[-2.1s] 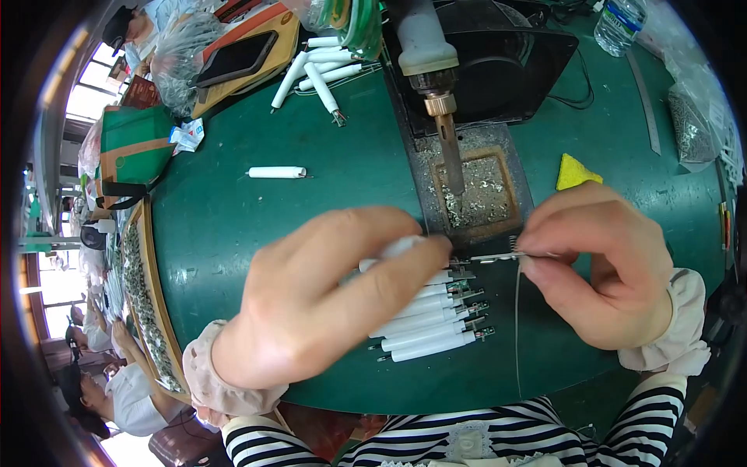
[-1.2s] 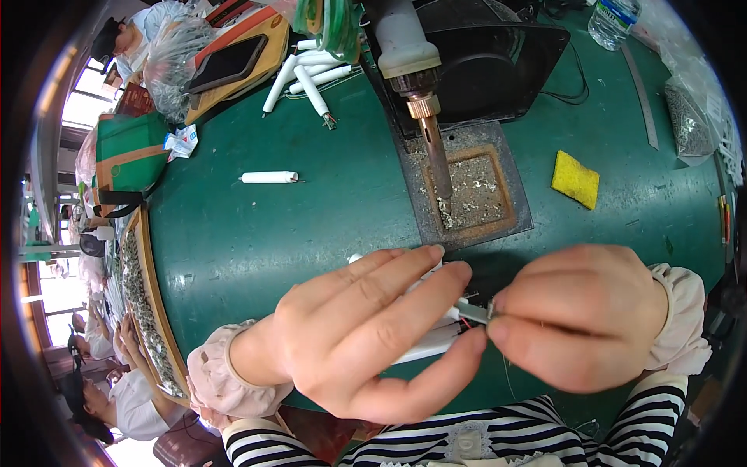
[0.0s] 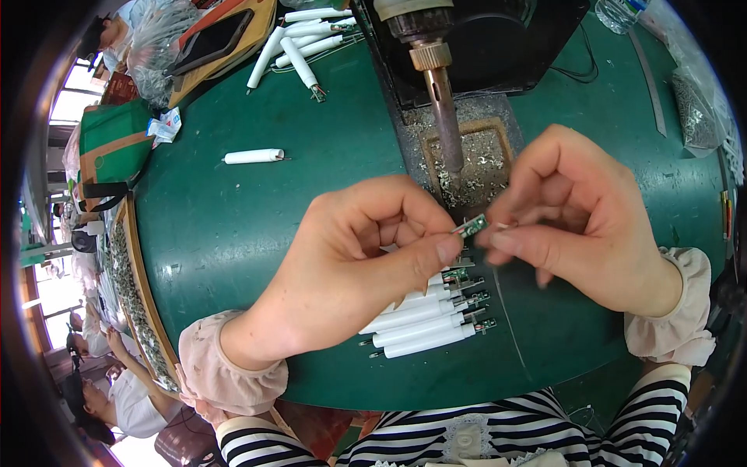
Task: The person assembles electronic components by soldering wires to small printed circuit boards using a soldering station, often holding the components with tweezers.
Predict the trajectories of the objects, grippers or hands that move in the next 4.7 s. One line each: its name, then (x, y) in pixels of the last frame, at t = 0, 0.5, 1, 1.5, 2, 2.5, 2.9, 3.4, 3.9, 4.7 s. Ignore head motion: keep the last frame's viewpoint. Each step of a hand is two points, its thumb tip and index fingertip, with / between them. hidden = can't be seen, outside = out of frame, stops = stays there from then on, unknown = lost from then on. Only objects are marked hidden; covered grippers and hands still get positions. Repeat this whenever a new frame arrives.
white tube with green circuit board: (411, 248) (417, 239) (412, 221) (412, 224) (412, 227) (411, 240) (406, 222) (403, 218) (400, 229) (408, 241)
thin solder wire: (501, 292) (497, 286) (489, 280) (484, 278) (507, 278) (511, 298) (492, 277) (479, 271) (483, 270) (492, 282)
left hand: (449, 254)/(444, 239) (449, 230)/(441, 228) (440, 206)/(430, 211) unknown
right hand: (511, 237)/(513, 196) (488, 218)/(486, 177) (497, 204)/(509, 187) (499, 197)/(511, 179) (503, 206)/(505, 174) (494, 232)/(489, 217) (510, 204)/(512, 180) (493, 186)/(498, 170) (499, 183)/(500, 162) (499, 217)/(485, 186)

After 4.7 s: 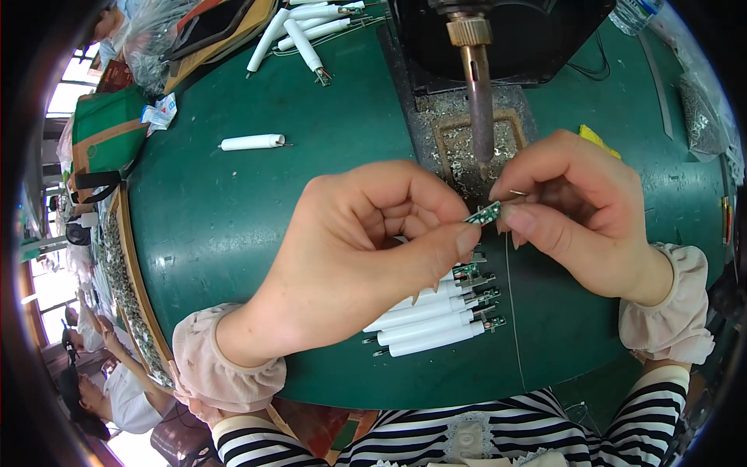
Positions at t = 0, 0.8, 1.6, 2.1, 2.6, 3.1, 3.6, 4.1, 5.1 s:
white tube with green circuit board: (305, 46) (296, 45) (424, 272) (437, 257) (436, 254) (432, 249) (433, 245) (432, 243) (430, 235)
thin solder wire: (510, 286) (512, 316) (503, 315) (524, 311) (525, 310) (526, 308) (527, 306) (526, 302) (510, 289)
left hand: (465, 236)/(454, 226) (294, 85)/(313, 62) (436, 284)/(442, 251) (461, 275)/(455, 239) (463, 272)/(457, 238) (447, 269)/(451, 230) (444, 265)/(450, 229) (446, 261)/(450, 226) (454, 244)/(452, 215)
right hand: (520, 217)/(507, 183) (490, 266)/(490, 248) (501, 262)/(491, 229) (507, 247)/(504, 226) (505, 243)/(501, 232) (504, 236)/(502, 225) (503, 228)/(504, 217) (508, 231)/(506, 219) (513, 229)/(501, 196)

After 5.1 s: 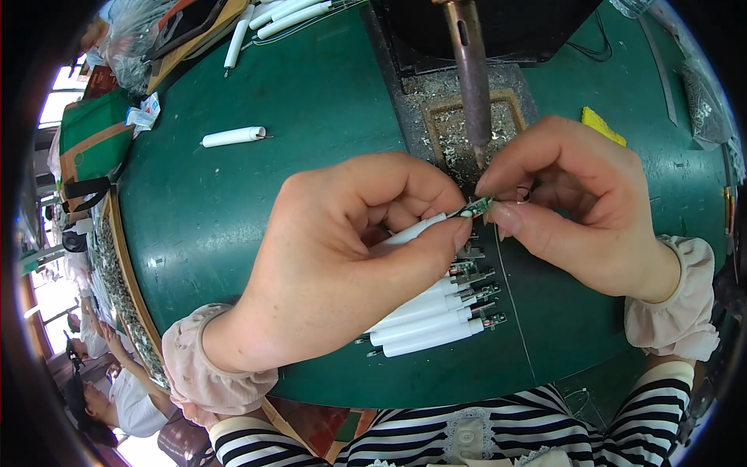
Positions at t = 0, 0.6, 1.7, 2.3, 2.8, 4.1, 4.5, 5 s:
white tube with green circuit board: (414, 232) (413, 200) (412, 201) (429, 235) (422, 225) (419, 236) (417, 222) (414, 208)
thin solder wire: (508, 286) (512, 274) (531, 269) (511, 277) (501, 277) (503, 284) (505, 280) (505, 276)
left hand: (447, 238)/(444, 205) (442, 192)/(435, 177) (448, 189)/(440, 173) (433, 232)/(444, 207) (457, 220)/(453, 205) (464, 236)/(450, 227) (455, 211)/(444, 208) (456, 182)/(439, 184)
right hand: (511, 221)/(497, 185) (524, 182)/(527, 165) (539, 151)/(538, 145) (497, 219)/(497, 183) (538, 173)/(517, 149) (500, 220)/(504, 198) (521, 181)/(528, 167) (525, 175)/(548, 155)

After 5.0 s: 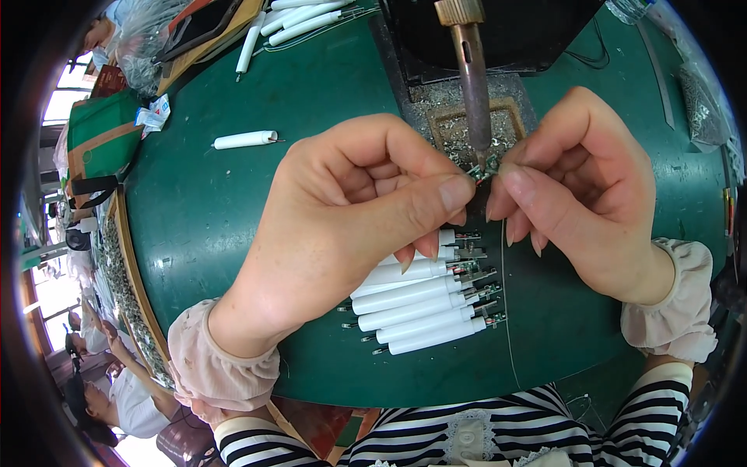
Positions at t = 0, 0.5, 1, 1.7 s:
white tube with green circuit board: (420, 208) (422, 210) (425, 226) (421, 269)
thin solder wire: (504, 271) (504, 272) (503, 273) (527, 303)
left hand: (459, 184)/(443, 186) (461, 188)/(445, 186) (458, 209)/(445, 207) (449, 287)/(433, 242)
right hand: (521, 178)/(542, 159) (523, 179)/(546, 159) (523, 183)/(526, 158) (521, 251)/(526, 230)

